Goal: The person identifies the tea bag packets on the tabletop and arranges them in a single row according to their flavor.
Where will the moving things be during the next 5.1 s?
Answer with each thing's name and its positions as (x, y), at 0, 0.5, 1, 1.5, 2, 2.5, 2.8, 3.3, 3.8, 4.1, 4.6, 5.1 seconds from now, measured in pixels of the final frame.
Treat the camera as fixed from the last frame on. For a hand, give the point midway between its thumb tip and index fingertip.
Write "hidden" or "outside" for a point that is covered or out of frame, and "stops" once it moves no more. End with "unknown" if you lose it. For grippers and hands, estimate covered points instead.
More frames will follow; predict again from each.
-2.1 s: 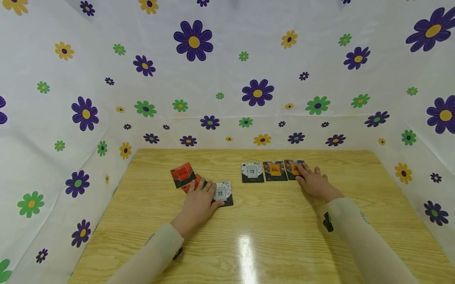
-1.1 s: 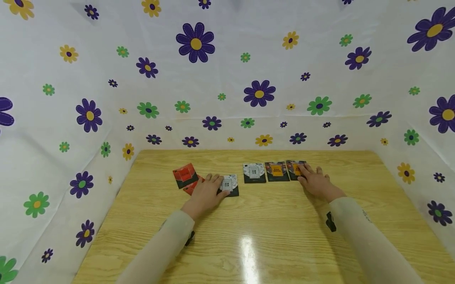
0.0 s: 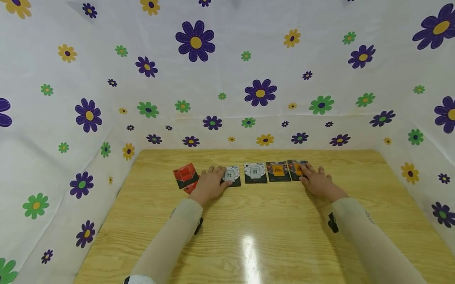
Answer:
red and black tea packet: (186, 175) (186, 175) (186, 175) (186, 175) (186, 175) (186, 176) (186, 176) (185, 175) (189, 173) (194, 170) (198, 169) (199, 167)
red and black tea packet: (196, 189) (196, 189) (196, 189) (196, 189) (196, 189) (196, 189) (196, 189) (196, 189) (196, 189) (196, 189) (196, 189) (193, 201)
left hand: (230, 173) (230, 173) (230, 173) (230, 172) (221, 171) (201, 169) (188, 170) (185, 175) (191, 172) (195, 170) (201, 170) (198, 179)

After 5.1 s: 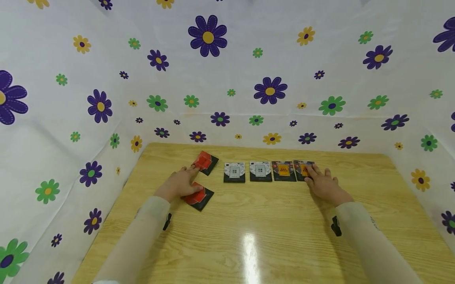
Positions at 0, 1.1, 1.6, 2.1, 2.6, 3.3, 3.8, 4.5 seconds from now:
red and black tea packet: (205, 163) (204, 170) stops
red and black tea packet: (198, 196) (198, 198) (198, 198) (198, 198) (198, 198) (198, 197) (198, 197) (185, 192)
left hand: (204, 175) (206, 167) (208, 169) (208, 170) (208, 170) (201, 181) (202, 194) (187, 192)

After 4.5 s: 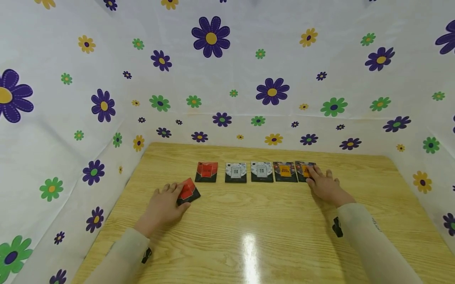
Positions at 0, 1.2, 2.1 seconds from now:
red and black tea packet: (187, 192) (178, 183) (186, 174)
left hand: (189, 192) (181, 181) (188, 171)

